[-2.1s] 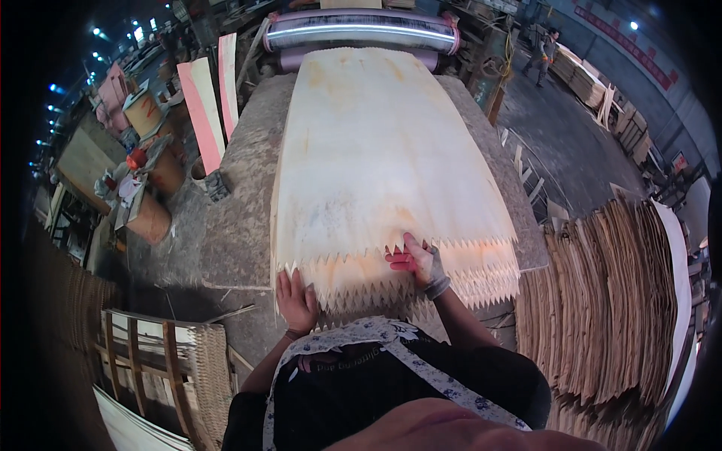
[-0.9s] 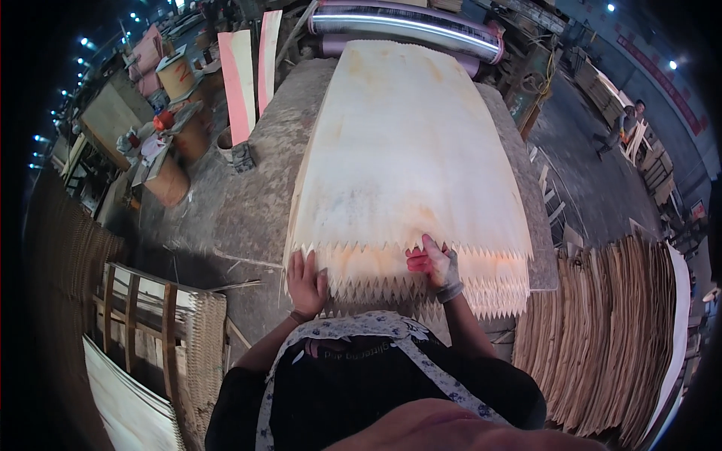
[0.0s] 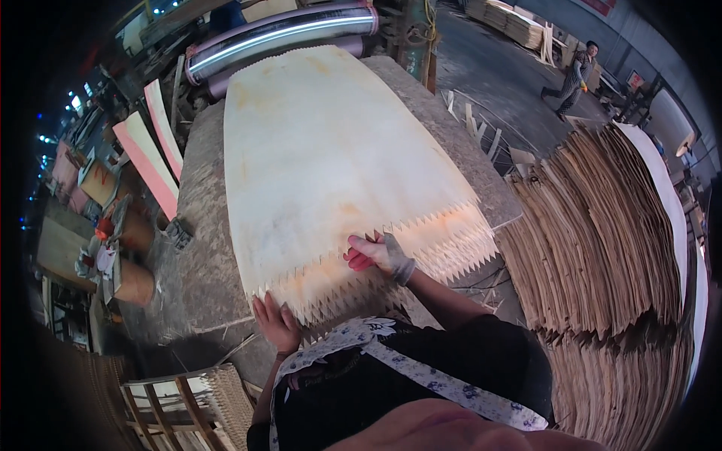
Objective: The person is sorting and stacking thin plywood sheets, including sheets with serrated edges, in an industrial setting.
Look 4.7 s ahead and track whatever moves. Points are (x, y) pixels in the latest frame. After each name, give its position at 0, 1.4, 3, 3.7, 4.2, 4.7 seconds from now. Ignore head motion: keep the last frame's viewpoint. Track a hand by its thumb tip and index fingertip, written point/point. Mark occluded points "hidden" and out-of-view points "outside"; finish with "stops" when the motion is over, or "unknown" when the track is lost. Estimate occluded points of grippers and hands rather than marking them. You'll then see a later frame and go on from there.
pale serrated veneer sheet with orange stains: (327, 156) (304, 150) (295, 150) (285, 159) stops
right hand: (352, 237)/(350, 250) (359, 230)/(355, 241) (365, 225)/(360, 247) (361, 227)/(361, 242) (361, 230)/(359, 237) (362, 229)/(360, 235)

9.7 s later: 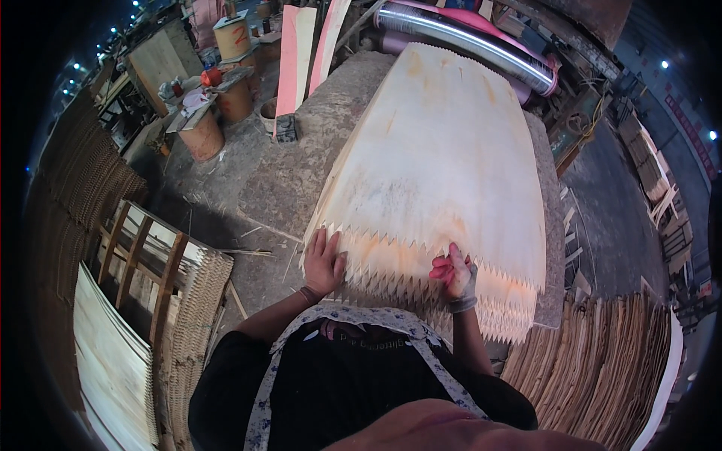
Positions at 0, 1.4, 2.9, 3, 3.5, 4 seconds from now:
pale serrated veneer sheet with orange stains: (447, 147) (445, 145) (417, 158) (418, 159) (432, 148) (460, 110)
left hand: (342, 256)/(336, 234) (343, 256)/(337, 234) (324, 246)/(317, 229) (320, 238)/(316, 221) (322, 237)/(324, 228) (318, 242)/(320, 232)
right hand: (455, 247)/(441, 259) (459, 245)/(446, 254) (460, 246)/(451, 248) (460, 245)/(451, 249) (462, 244)/(449, 249) (457, 171)/(452, 173)

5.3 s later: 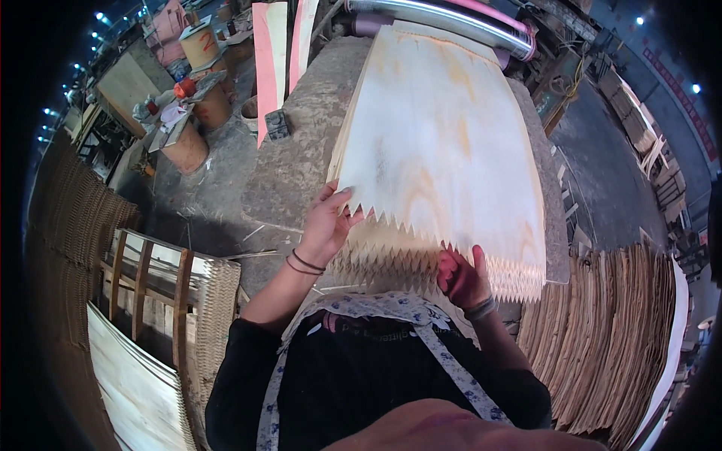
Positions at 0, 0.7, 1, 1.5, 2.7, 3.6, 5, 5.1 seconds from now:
pale serrated veneer sheet with tan grain: (442, 135) (439, 84) (442, 58) (452, 44) hidden hidden hidden hidden
serrated veneer sheet with rough gray patch: hidden (446, 155) (446, 155) (446, 140) (442, 71) (431, 40) hidden hidden
serrated veneer sheet with brown knots: hidden hidden hidden hidden (425, 178) (427, 142) (432, 50) (432, 50)
left hand: (347, 191)/(350, 182) (322, 227)/(323, 219) (338, 239)/(325, 225) (352, 212)/(344, 195) (336, 233)/(324, 218) (338, 202)/(335, 176) (356, 226)/(350, 202) (358, 223)/(355, 197)
right hand: (474, 246)/(444, 250) (448, 120)/(445, 125) (443, 100)/(439, 103) (461, 245)/(437, 255) (453, 97)/(444, 97) (452, 254)/(424, 261) (448, 242)/(423, 254) (449, 262)/(423, 273)

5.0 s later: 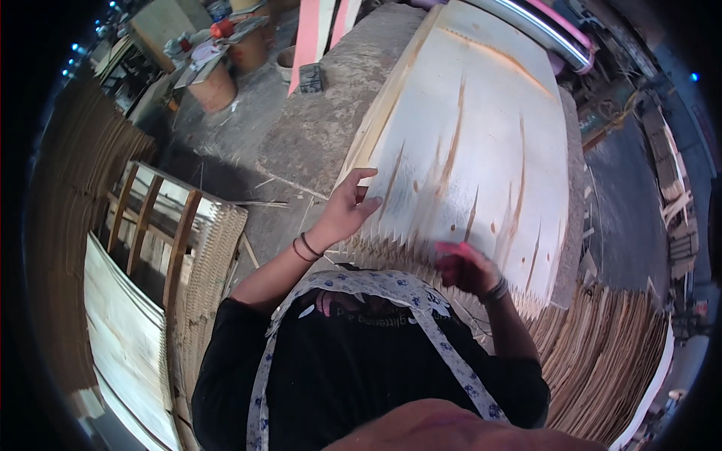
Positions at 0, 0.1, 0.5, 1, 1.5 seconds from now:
serrated veneer sheet with long brown streaks: (472, 152) (470, 151) (473, 143) (482, 97) (497, 53)
left hand: (376, 202)/(375, 175) (379, 200)/(382, 171) (364, 185)/(367, 159) (349, 202)/(351, 190) (363, 212)/(351, 195)
right hand: (467, 241)/(438, 246) (463, 262)/(433, 266) (486, 244)/(464, 249) (484, 145)/(478, 144) (482, 117)/(464, 115)

